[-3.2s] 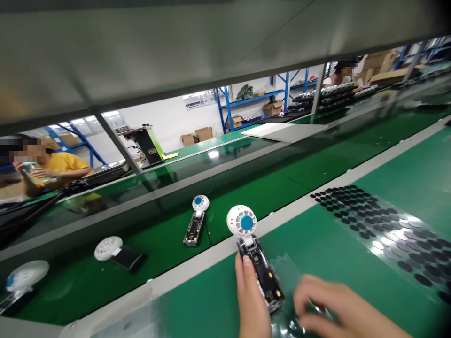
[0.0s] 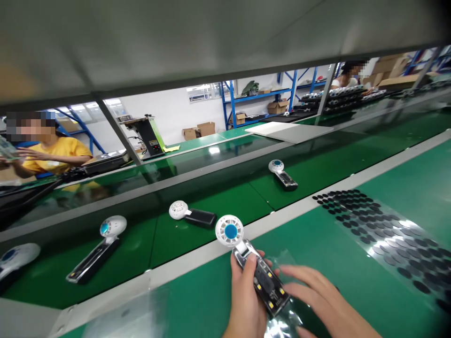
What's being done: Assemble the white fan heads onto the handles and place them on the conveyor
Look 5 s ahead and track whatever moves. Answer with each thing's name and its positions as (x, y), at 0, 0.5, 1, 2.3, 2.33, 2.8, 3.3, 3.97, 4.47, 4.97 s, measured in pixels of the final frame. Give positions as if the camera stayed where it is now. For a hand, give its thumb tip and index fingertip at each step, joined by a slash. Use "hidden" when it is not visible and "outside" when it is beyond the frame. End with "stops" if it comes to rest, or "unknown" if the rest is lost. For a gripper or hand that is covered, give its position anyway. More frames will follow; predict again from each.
white-headed handheld fan: (250, 265) (263, 269) (263, 268) (262, 262) (262, 262) (258, 261) (251, 242) (244, 194) stops
white-headed handheld fan: (192, 214) (192, 214) (192, 214) (192, 214) (192, 214) (192, 214) (249, 190) (278, 236) (270, 270) (269, 269)
left hand: (253, 251)/(249, 249) (251, 248)/(252, 245) (249, 250)/(259, 255) (252, 248)/(256, 246) (252, 248)/(256, 246) (258, 252)/(246, 244) (256, 244)/(240, 235) (256, 204)/(291, 215) (254, 237)/(270, 248) (254, 236)/(267, 243)

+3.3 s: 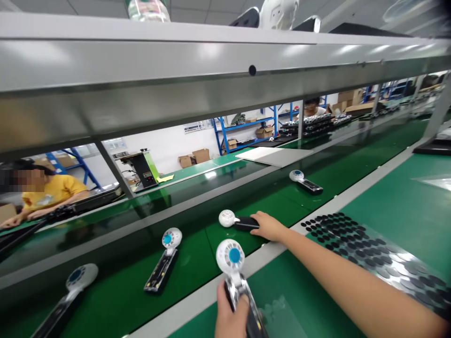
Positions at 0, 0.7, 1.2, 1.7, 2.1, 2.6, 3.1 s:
white-headed handheld fan: (238, 289) (219, 239) stops
white-headed handheld fan: (240, 222) (263, 283) (261, 329) (258, 326) (262, 326) (265, 325) (264, 322)
left hand: (246, 289)/(231, 279) (238, 244)/(273, 254) (242, 282)/(260, 294) (242, 281)/(258, 287) (243, 282)/(253, 280) (247, 279)/(251, 275) (247, 280)/(254, 278)
right hand: (249, 223)/(248, 219) (283, 278)/(267, 299) unknown

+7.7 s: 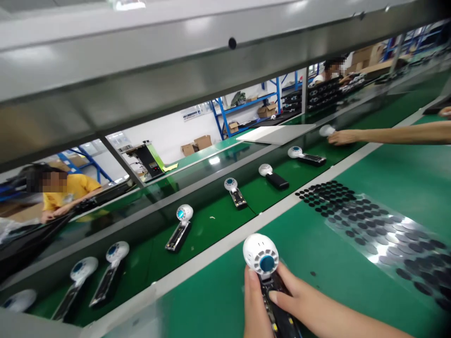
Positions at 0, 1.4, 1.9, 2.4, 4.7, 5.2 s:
white-headed handheld fan: (271, 286) (253, 176) stops
white-headed handheld fan: (235, 192) (248, 268) (252, 274) (247, 266) hidden (221, 197)
white-headed handheld fan: (180, 227) (180, 227) (180, 227) (180, 227) (257, 205) (258, 270)
left hand: (250, 267)/(258, 264) (231, 244)/(257, 260) (235, 253)/(259, 265) unknown

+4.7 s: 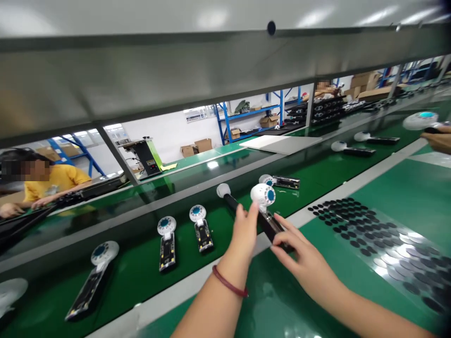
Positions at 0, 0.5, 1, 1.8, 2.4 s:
white-headed handheld fan: (271, 218) (275, 303) (281, 308) stops

